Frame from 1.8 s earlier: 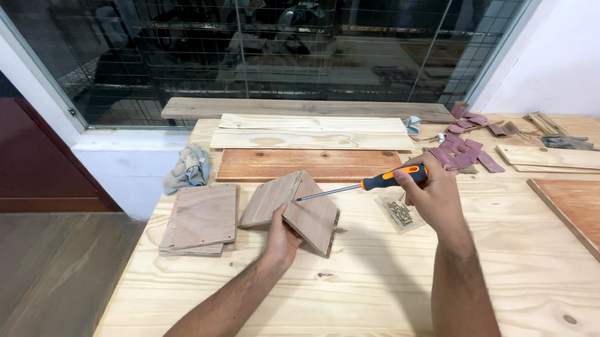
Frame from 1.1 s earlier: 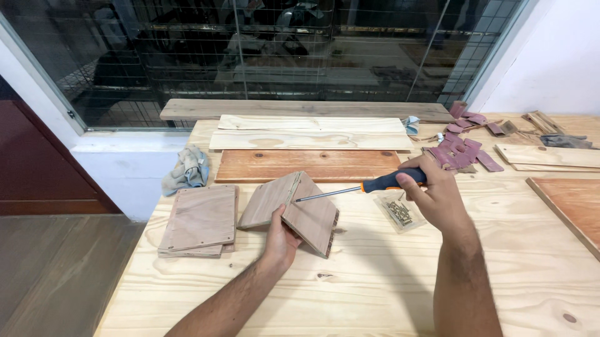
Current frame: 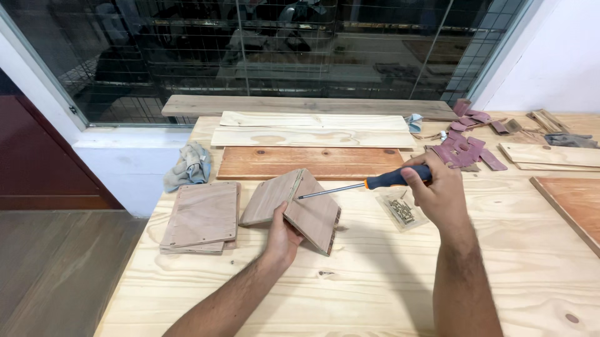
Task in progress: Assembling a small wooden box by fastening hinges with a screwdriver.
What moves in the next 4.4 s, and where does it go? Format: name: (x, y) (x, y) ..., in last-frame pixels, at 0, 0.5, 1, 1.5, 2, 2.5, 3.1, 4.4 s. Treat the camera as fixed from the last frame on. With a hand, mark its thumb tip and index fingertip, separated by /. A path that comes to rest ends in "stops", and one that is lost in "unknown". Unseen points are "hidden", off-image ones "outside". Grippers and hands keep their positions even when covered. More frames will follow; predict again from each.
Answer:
plywood panel with screw holes: (269, 198) (268, 199) (268, 198) (268, 199) (266, 199) (270, 198) (286, 190) (286, 190)
plywood panel with dark rough edge: (313, 213) (313, 213) (313, 213) (312, 213) (311, 213) (313, 213) (325, 208) (325, 208)
left hand: (283, 198)/(297, 202) (283, 199)/(298, 203) (283, 199)/(298, 203) (283, 199)/(298, 203) (284, 198)/(297, 201) (283, 199)/(297, 202) (289, 204)/(281, 207) (298, 200)/(302, 198)
right hand: (404, 167)/(404, 167) (407, 168)/(407, 164) (402, 179)/(406, 151) (402, 173)/(403, 157) (406, 182)/(406, 167) (400, 186)/(405, 171) (402, 174)/(407, 156) (400, 179)/(414, 162)

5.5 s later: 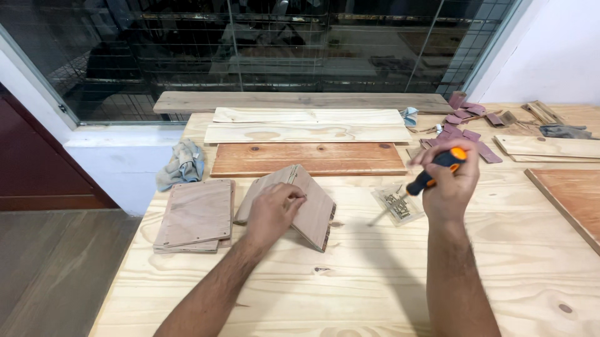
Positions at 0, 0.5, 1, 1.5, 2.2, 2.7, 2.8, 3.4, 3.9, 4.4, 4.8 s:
screwdriver with dark blue and orange handle: (418, 184) (354, 213) (461, 227) (414, 190) (376, 167) (374, 168) (374, 167) (371, 167) (369, 167) (370, 170) (372, 175)
plywood panel with screw holes: (262, 186) (262, 186) (262, 186) (273, 189) (271, 207) (272, 207) (273, 206) (270, 203) stops
plywood panel with dark rough edge: (313, 210) (313, 210) (313, 210) (311, 204) (315, 223) (316, 223) (316, 221) stops
small metal screw: hidden (321, 212) (401, 185) hidden hidden hidden hidden hidden hidden hidden hidden
left hand: (303, 200)/(301, 196) (322, 216)/(320, 202) (282, 220)/(284, 257) (254, 194)/(292, 197) (284, 215)/(296, 209) (285, 215)/(296, 209) (285, 214)/(294, 208) (280, 206)/(298, 209) stops
right hand: (428, 162)/(444, 147) (326, 213)/(328, 212) (404, 178)/(417, 184) (439, 144)/(433, 155) (423, 141)/(416, 148) (422, 145)/(415, 151) (421, 145)/(414, 150) (417, 146)/(407, 149) (403, 144)/(400, 151) (402, 168)/(400, 154) (402, 154)/(406, 167)

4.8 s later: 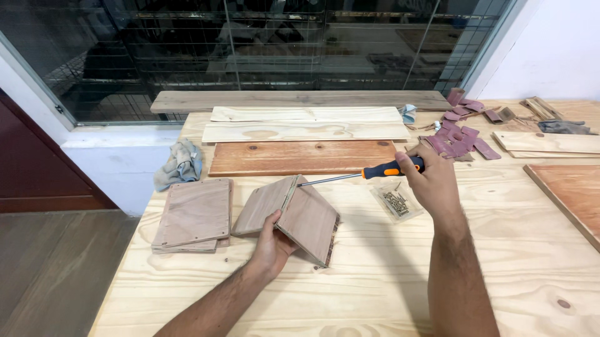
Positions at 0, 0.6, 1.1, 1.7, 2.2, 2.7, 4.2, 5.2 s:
left hand: (275, 208)/(293, 210) (272, 211)/(287, 202) (289, 220)/(287, 220) (296, 222)/(302, 229) (295, 223)/(295, 244) (296, 223)/(294, 245) (290, 229)/(292, 229) (291, 228)/(294, 231)
right hand: (400, 152)/(404, 165) (402, 149)/(404, 162) (401, 154)/(402, 158) (395, 169)/(398, 155) (393, 173)/(394, 159) (392, 170)/(392, 158) (389, 173)/(401, 145) (391, 177)/(395, 164)

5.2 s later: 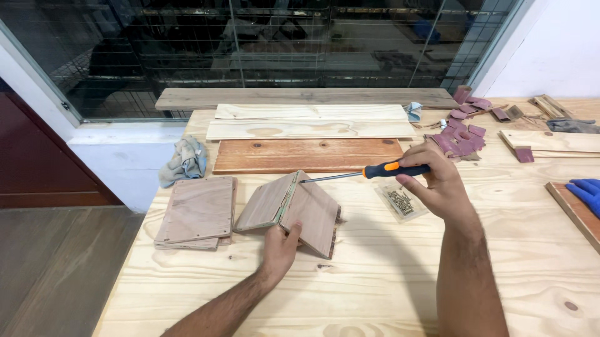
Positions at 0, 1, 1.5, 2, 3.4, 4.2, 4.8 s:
left hand: (295, 225)/(298, 229) (296, 227)/(297, 228) (295, 227)/(297, 227) (300, 223)/(295, 244) (299, 222)/(304, 234) (300, 223)/(306, 231) (299, 223)/(304, 237)
right hand: (397, 175)/(401, 162) (407, 148)/(408, 152) (395, 171)/(406, 143) (405, 167)/(411, 145) (402, 169)/(411, 144) (398, 161)/(409, 140) (408, 159)/(410, 151)

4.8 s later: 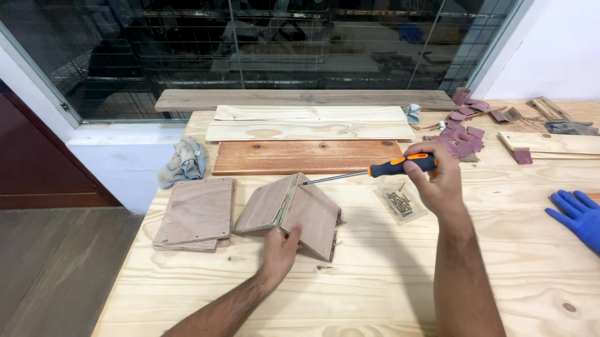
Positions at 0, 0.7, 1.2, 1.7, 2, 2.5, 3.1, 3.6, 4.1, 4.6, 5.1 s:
left hand: (299, 224)/(304, 238) (299, 224)/(304, 230) (295, 222)/(296, 220) stops
right hand: (408, 161)/(410, 152) (404, 162)/(409, 155) (397, 179)/(403, 150) (405, 173)/(406, 154) (408, 160)/(405, 166) (403, 161)/(407, 166) (392, 168)/(405, 159) (393, 172)/(405, 144) (399, 174)/(406, 157) (401, 172)/(410, 151) (404, 163)/(414, 143)

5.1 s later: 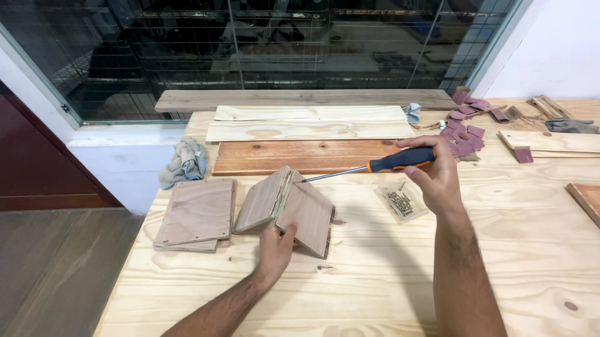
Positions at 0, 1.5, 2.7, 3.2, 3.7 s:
screwdriver with dark blue and orange handle: (374, 166) (325, 183) (389, 226) (405, 230) (411, 242)
plywood panel with dark rough edge: (306, 214) (307, 214) (316, 220) (340, 230) (343, 234)
left hand: (293, 221)/(292, 221) (294, 221)/(296, 223) (300, 225)/(302, 219) (281, 218)/(285, 221) (235, 235)/(238, 243)
right hand: (403, 164)/(413, 143) (304, 183)/(315, 187) (341, 210)/(341, 192) (356, 218)/(371, 222) (363, 220)/(372, 228)

